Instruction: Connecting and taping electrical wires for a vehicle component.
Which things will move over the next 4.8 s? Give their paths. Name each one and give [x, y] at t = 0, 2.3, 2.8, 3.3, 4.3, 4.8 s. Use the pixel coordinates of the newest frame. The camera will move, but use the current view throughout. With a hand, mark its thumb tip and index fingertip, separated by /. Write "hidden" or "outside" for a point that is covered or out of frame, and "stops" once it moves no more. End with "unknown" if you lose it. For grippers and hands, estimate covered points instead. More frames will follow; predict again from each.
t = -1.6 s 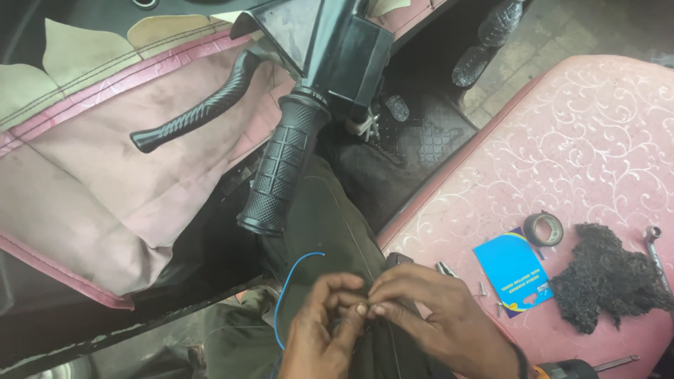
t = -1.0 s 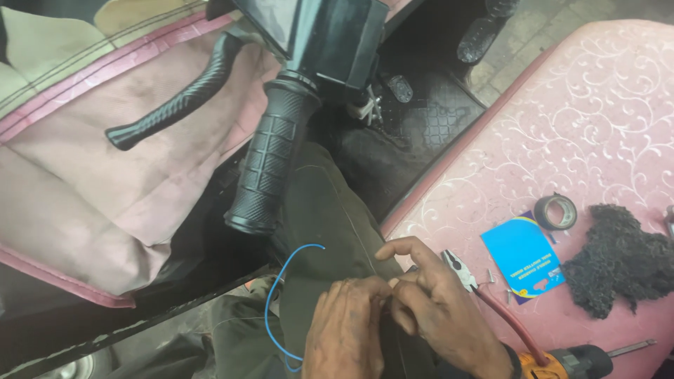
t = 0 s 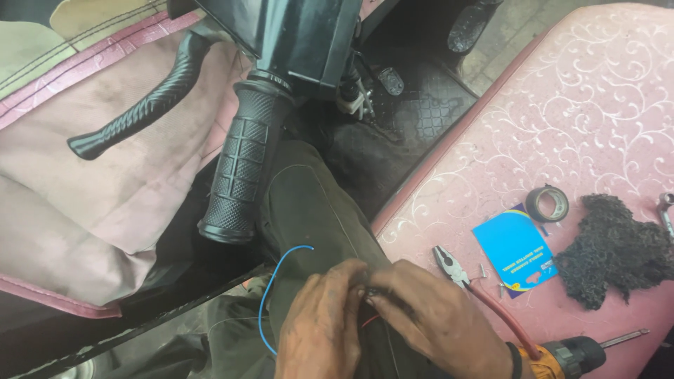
small black module with yellow label and wire leads: hidden hidden [575, 173] [592, 172] [467, 219] hidden
length of blue wire: [264, 295] [423, 256] [403, 277] [347, 262] [310, 192] [319, 223]
right hand: [377, 306]/[379, 287] [547, 178]/[543, 164] [571, 183]/[567, 167] [603, 169]/[601, 155] [506, 229]/[483, 216] [422, 272]/[408, 245]

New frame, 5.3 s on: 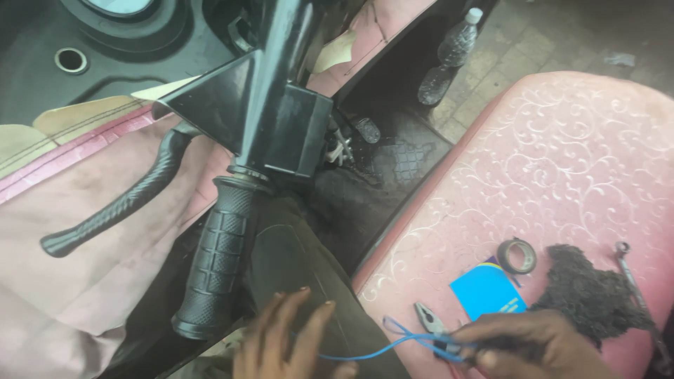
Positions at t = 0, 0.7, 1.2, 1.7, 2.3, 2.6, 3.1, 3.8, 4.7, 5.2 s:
small black module with yellow label and wire leads: hidden [596, 226] [560, 263] [584, 238] stops
red-handled pliers: [444, 342] [444, 342] [444, 342] [453, 339] [419, 325] [415, 315] [416, 320] [418, 313] [521, 305] [536, 354]
length of blue wire: [353, 357] [341, 322] [375, 294] [291, 334] [288, 338] [286, 339] [290, 338] [289, 339] [309, 260] [309, 260]
left hand: [342, 345]/[321, 320] [320, 357]/[315, 337] [358, 308]/[352, 290] [369, 283]/[364, 277] [377, 272]/[377, 264] [384, 277]/[380, 273] [386, 277]/[381, 273] [394, 290]/[387, 287] [416, 262]/[423, 258] [518, 274]/[531, 244]
right hand: [482, 355]/[465, 335] [614, 209]/[605, 198] [535, 263]/[531, 244] outside/[464, 324] [425, 364]/[410, 324] [421, 352]/[412, 310] [420, 355]/[412, 309] [418, 342]/[404, 306] [516, 333]/[508, 298] outside/[528, 348]

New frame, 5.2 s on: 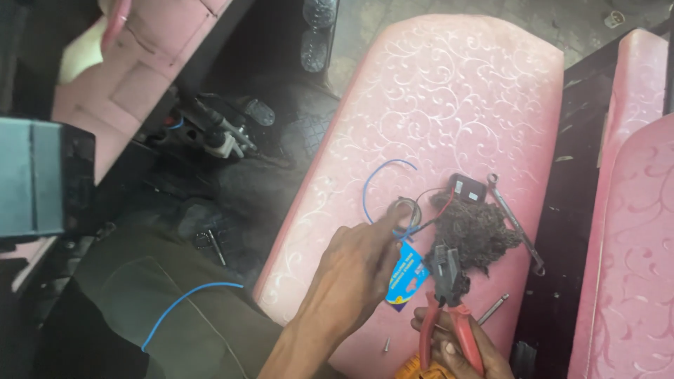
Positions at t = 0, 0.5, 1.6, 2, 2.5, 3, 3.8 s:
red-handled pliers: [447, 311] [443, 291] [438, 296] [432, 296] stops
left hand: [398, 250]/[407, 215] [420, 260]/[419, 247] [414, 275]/[410, 262] [413, 274]/[409, 261] [412, 272]/[407, 258] [410, 273]/[406, 259] [409, 270]/[400, 271]
right hand: [448, 347]/[446, 300] [440, 325]/[432, 288] [436, 326]/[425, 283] [430, 328]/[422, 287] [429, 329]/[422, 282] [425, 327]/[414, 307] [424, 327]/[419, 285]

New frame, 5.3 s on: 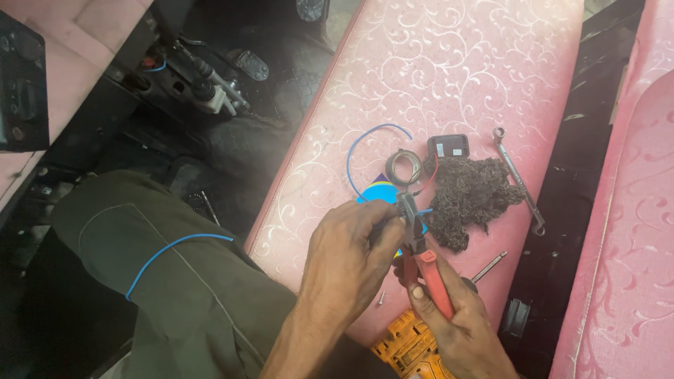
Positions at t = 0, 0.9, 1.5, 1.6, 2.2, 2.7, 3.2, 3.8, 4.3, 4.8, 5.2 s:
small black module with yellow label and wire leads: [449, 147] [449, 147] [449, 147] [449, 147] [449, 147] [449, 147] [449, 147] [425, 163] [380, 280] [322, 301] [316, 313]
red-handled pliers: [420, 258] [423, 256] [426, 259] [427, 257] [443, 272] [430, 278] [461, 247] [418, 277] stops
left hand: [398, 225]/[392, 222] [391, 241]/[400, 224] [402, 229]/[393, 226] [405, 229]/[395, 225] [467, 262]/[431, 261] [404, 219]/[407, 251] [337, 207]/[340, 218] [333, 269]/[321, 263] [372, 266]/[365, 230] [317, 272]/[317, 246] [314, 274]/[316, 251]
right hand: [415, 289]/[416, 246] [426, 290]/[414, 255] [424, 290]/[420, 250] [422, 288]/[418, 250] [415, 303]/[410, 276] [411, 300]/[414, 265] [459, 266]/[469, 241] [432, 193]/[436, 154] [383, 260]/[404, 255] [373, 286]/[373, 254] [363, 287]/[363, 261]

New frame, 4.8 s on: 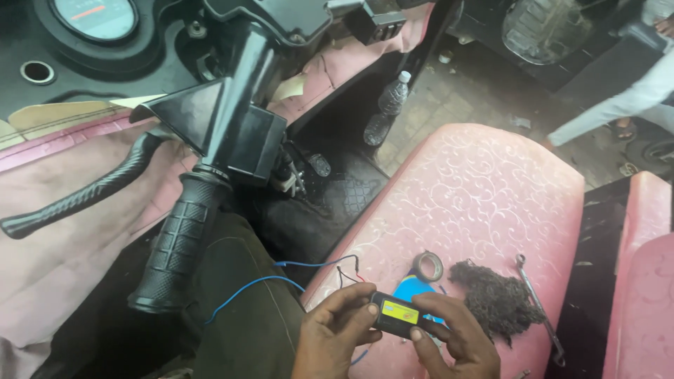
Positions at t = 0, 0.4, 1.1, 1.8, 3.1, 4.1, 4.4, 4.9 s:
small black module with yellow label and wire leads: [397, 315] [393, 321] [412, 311] hidden hidden hidden hidden hidden
red-handled pliers: [459, 327] [459, 327] [459, 327] [459, 327] [459, 327] [459, 327] [459, 327] [450, 377]
left hand: [373, 310]/[372, 291] [370, 310]/[371, 294] [391, 317]/[389, 298] [346, 256]/[333, 239] [412, 254]/[391, 211] [483, 307]/[494, 291] [468, 300]/[476, 292] [469, 263]/[470, 259]
right hand: [417, 332]/[421, 303] [412, 327]/[414, 305] [405, 332]/[413, 314] [412, 371]/[421, 378] [471, 277]/[511, 253] [525, 310]/[526, 298] [505, 346]/[507, 332] outside

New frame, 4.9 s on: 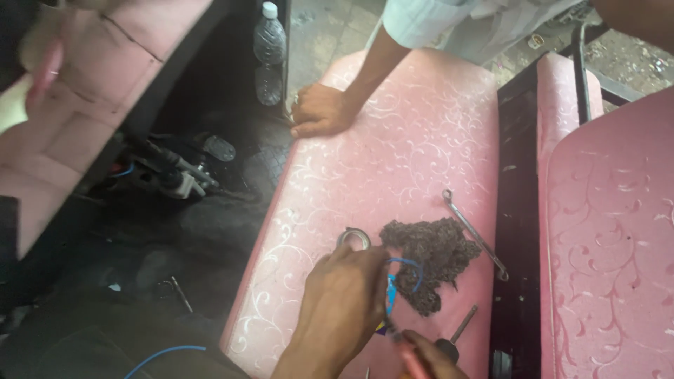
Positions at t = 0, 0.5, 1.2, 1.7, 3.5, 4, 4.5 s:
red-handled pliers: [409, 355] [410, 352] [414, 343] [411, 352] hidden hidden outside
left hand: [383, 269]/[385, 259] [363, 352]/[357, 345] [385, 353]/[379, 346] [368, 364]/[361, 359] [334, 346]/[330, 336] [329, 345]/[322, 341] [328, 350]/[325, 345]

